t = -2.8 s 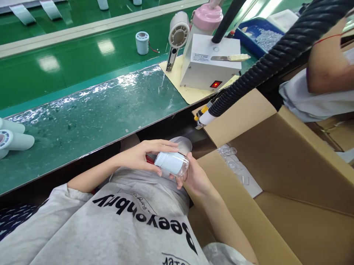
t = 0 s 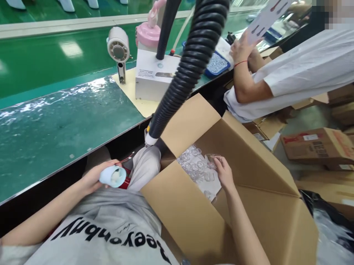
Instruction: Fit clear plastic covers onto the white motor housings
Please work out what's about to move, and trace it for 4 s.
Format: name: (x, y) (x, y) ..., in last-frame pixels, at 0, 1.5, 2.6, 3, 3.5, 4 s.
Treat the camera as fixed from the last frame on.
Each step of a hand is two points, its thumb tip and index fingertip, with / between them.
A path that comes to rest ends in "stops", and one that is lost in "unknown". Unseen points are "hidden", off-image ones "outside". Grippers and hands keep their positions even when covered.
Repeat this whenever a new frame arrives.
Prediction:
white motor housing with wires: (113, 176) (114, 184) (114, 192) (113, 193) (114, 190) (115, 193)
clear plastic cover: (212, 161) (131, 184) (129, 191) (128, 192) (122, 191) (120, 193)
left hand: (120, 163)/(121, 170) (105, 207)/(121, 168) (103, 213)/(118, 179) (103, 214)/(115, 183) (104, 212)/(119, 176) (99, 216)/(118, 175)
right hand: (210, 156)/(206, 159) (118, 198)/(121, 180) (121, 183)/(124, 182) (122, 177)/(116, 189) (116, 210)/(115, 186) (115, 206)/(116, 184)

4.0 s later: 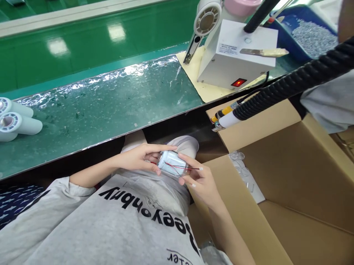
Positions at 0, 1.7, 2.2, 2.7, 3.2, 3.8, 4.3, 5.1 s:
white motor housing with wires: (173, 163) (122, 34) stops
white motor housing with wires: hidden hidden (24, 131) (114, 138) (160, 146) (165, 149) (166, 155) (168, 160)
clear plastic cover: (176, 165) (122, 39) stops
clear plastic cover: hidden hidden hidden (195, 158) (177, 152) (182, 154) (185, 159) (184, 162)
left hand: (162, 177)/(179, 149) (108, 44)/(92, 31) (31, 121)/(8, 128) (116, 123)/(125, 131) (167, 156)/(169, 140) (165, 161)/(174, 140) (164, 170)/(178, 144) (164, 174)/(180, 150)

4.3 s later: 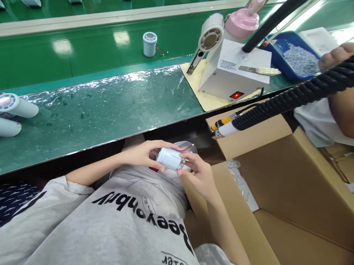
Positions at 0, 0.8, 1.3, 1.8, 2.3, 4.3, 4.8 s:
white motor housing with wires: (169, 158) (170, 163) (170, 165) (172, 166) (173, 165) (129, 42) (129, 42)
clear plastic cover: (185, 164) (183, 167) (181, 169) (181, 170) (180, 169) (130, 46) (130, 46)
left hand: (166, 173)/(180, 149) (165, 177)/(182, 155) (164, 178)/(182, 155) (164, 181)/(184, 155) (167, 177)/(184, 157) (105, 71)/(98, 57) (38, 104)/(11, 108)
right hand: (175, 170)/(177, 157) (186, 159)/(180, 158) (186, 153)/(175, 161) (189, 158)/(178, 161) (183, 153)/(170, 173) unknown

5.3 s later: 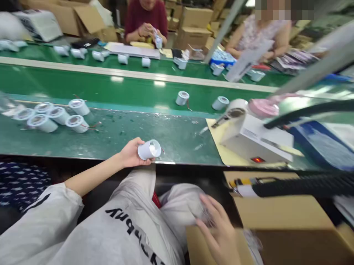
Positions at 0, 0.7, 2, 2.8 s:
white motor housing with wires: (149, 150) (178, 187) (183, 200) (184, 203)
clear plastic cover: (205, 212) (196, 198) (202, 208) (198, 212)
left hand: (151, 142)/(156, 151) (178, 204)/(186, 185) (175, 213)/(196, 194) (173, 214)/(196, 196)
right hand: (193, 207)/(193, 190) (186, 192)/(184, 199) (190, 211)/(192, 197) (199, 197)/(187, 201)

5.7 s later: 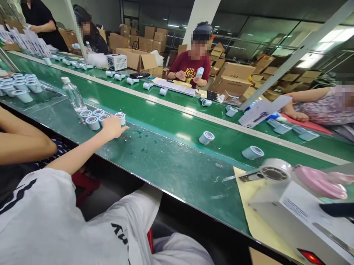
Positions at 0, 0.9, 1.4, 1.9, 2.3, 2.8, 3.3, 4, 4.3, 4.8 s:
white motor housing with wires: (112, 130) (139, 152) (169, 223) (183, 238) (188, 244) (190, 249) outside outside outside outside
clear plastic cover: hidden hidden outside (194, 264) outside outside outside outside outside outside
left hand: (131, 127)/(119, 122) (144, 144)/(141, 150) (182, 227)/(176, 229) (180, 259)/(192, 242) (179, 261)/(201, 245) (176, 262)/(205, 242) outside outside outside outside

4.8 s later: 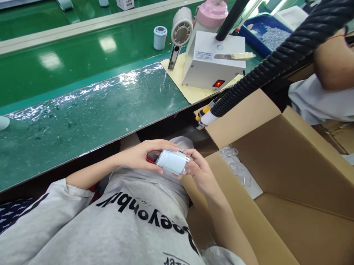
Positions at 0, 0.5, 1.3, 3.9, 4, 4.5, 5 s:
white motor housing with wires: (171, 162) (170, 164) (172, 162) (134, 36) stops
white motor housing with wires: hidden hidden hidden (129, 139) (145, 151) (160, 147) (162, 151)
clear plastic cover: (184, 166) (183, 168) (176, 163) (132, 37) stops
clear plastic cover: hidden hidden hidden (184, 154) (168, 143) (173, 152) (176, 157)
left hand: (164, 176)/(182, 152) (164, 178)/(181, 153) (164, 176)/(179, 147) (133, 121)/(139, 134) (155, 140)/(155, 147) (163, 162)/(169, 143) (163, 161)/(171, 141)
right hand: (186, 159)/(181, 156) (188, 151)/(170, 163) (176, 176)/(175, 155) (180, 160)/(173, 147) (164, 152)/(160, 139) (171, 148)/(173, 157) (166, 163)/(167, 150)

